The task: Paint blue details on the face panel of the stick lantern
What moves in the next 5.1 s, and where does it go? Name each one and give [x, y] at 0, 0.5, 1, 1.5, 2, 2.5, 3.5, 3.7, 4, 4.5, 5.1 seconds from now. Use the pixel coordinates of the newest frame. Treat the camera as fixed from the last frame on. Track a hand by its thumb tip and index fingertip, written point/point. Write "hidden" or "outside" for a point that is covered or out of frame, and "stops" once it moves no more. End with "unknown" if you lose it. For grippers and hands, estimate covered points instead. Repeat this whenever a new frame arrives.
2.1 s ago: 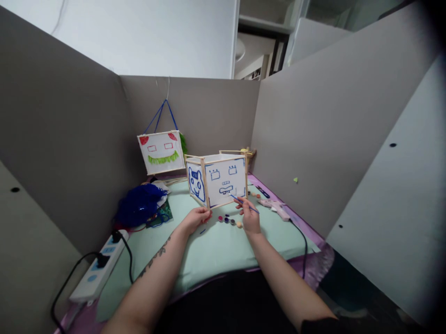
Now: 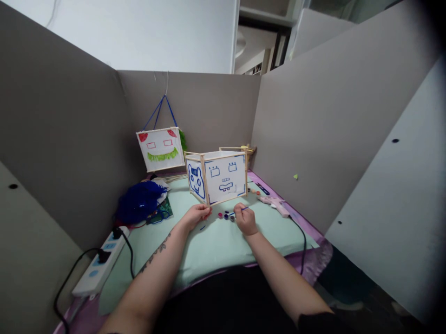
thin blue paintbrush: [239, 211] [239, 210] [250, 202] [247, 200] [248, 200] [249, 200] [242, 211] [240, 211] [239, 210] [245, 210] [242, 200]
right hand: [237, 206]/[234, 215] [237, 206]/[235, 214] [252, 201]/[246, 201] [247, 200]/[242, 199] [248, 199]/[243, 198] [250, 199]/[245, 197] [241, 206]/[238, 214] [238, 206]/[236, 214] [238, 206]/[236, 214] [245, 206]/[241, 214] [243, 201]/[238, 197]

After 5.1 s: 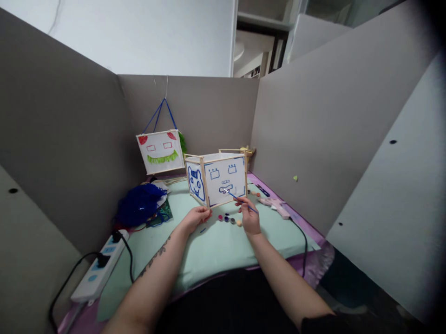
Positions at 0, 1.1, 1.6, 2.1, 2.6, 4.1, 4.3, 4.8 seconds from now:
thin blue paintbrush: [242, 202] [243, 201] [250, 202] [242, 211] [239, 211] [245, 201] stops
right hand: [243, 203]/[238, 199] [242, 200]/[237, 197] [253, 200]/[246, 199] [242, 207]/[238, 214] [237, 207]/[234, 215] [247, 200]/[240, 197] stops

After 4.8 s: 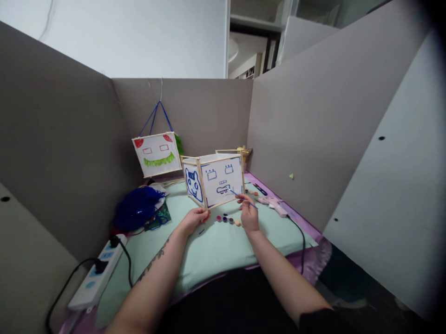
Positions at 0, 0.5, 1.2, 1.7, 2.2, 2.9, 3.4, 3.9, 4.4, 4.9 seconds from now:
thin blue paintbrush: [244, 199] [244, 199] [245, 207] [236, 210] [240, 208] [247, 193] [248, 193] [248, 191] [249, 192] [249, 197]
right hand: [245, 199]/[239, 196] [245, 199]/[240, 195] [247, 204]/[241, 209] [234, 208]/[231, 213] [242, 206]/[238, 211] [253, 191]/[246, 193] [254, 191]/[247, 192] [254, 191]/[248, 191] [254, 190]/[248, 191] [250, 195]/[245, 194]

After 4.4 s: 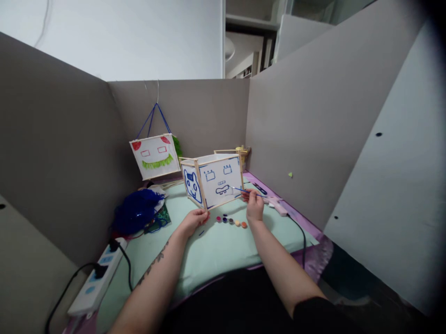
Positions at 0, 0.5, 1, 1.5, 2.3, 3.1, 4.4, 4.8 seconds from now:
thin blue paintbrush: [248, 192] [249, 197] [238, 208] [232, 211] [251, 203] [245, 203] stops
right hand: [253, 190]/[248, 191] [249, 195]/[244, 194] [234, 208]/[234, 211] [228, 212]/[228, 214] [245, 200]/[241, 195] [240, 200]/[237, 194] stops

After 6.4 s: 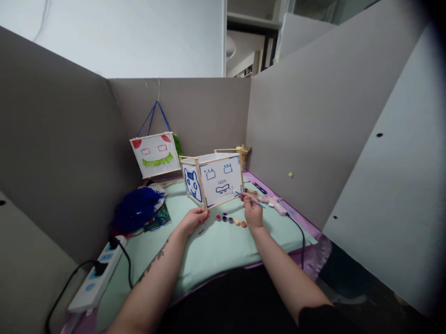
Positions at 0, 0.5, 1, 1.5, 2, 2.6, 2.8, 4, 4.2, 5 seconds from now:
thin blue paintbrush: [250, 200] [247, 198] [246, 198] [252, 200] [251, 204] [243, 209] [239, 209] [237, 208] stops
left hand: [210, 213]/[209, 217] [210, 213]/[209, 217] [210, 213]/[208, 216] [210, 211]/[208, 214] [201, 205]/[200, 207] [201, 206]/[199, 206] [201, 206]/[200, 206] [206, 209]/[204, 209] [208, 211]/[206, 210] [208, 211]/[206, 211]
right hand: [246, 196]/[241, 194] [243, 196]/[239, 193] [243, 196]/[239, 193] [249, 199]/[245, 194] [248, 203]/[244, 196] [239, 210]/[235, 214] [235, 209]/[232, 214] [234, 209]/[229, 204] [231, 208]/[225, 201] [230, 208]/[224, 201]

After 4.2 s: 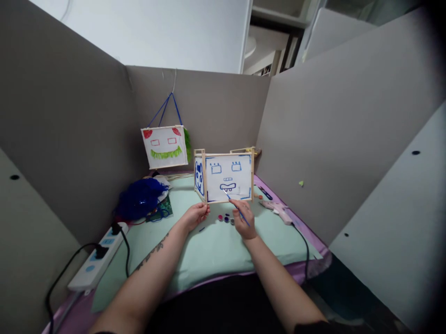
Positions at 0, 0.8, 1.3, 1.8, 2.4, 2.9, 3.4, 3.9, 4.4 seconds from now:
thin blue paintbrush: [238, 210] [238, 210] [240, 210] [238, 210] [238, 210] [241, 211] [248, 211] [250, 211] [238, 211]
right hand: [235, 210]/[230, 202] [235, 209]/[229, 201] [237, 210]/[232, 203] [235, 209]/[231, 202] [235, 209]/[231, 202] [239, 209]/[234, 203] [247, 210]/[242, 204] [244, 211]/[240, 212] [235, 211]/[232, 214]

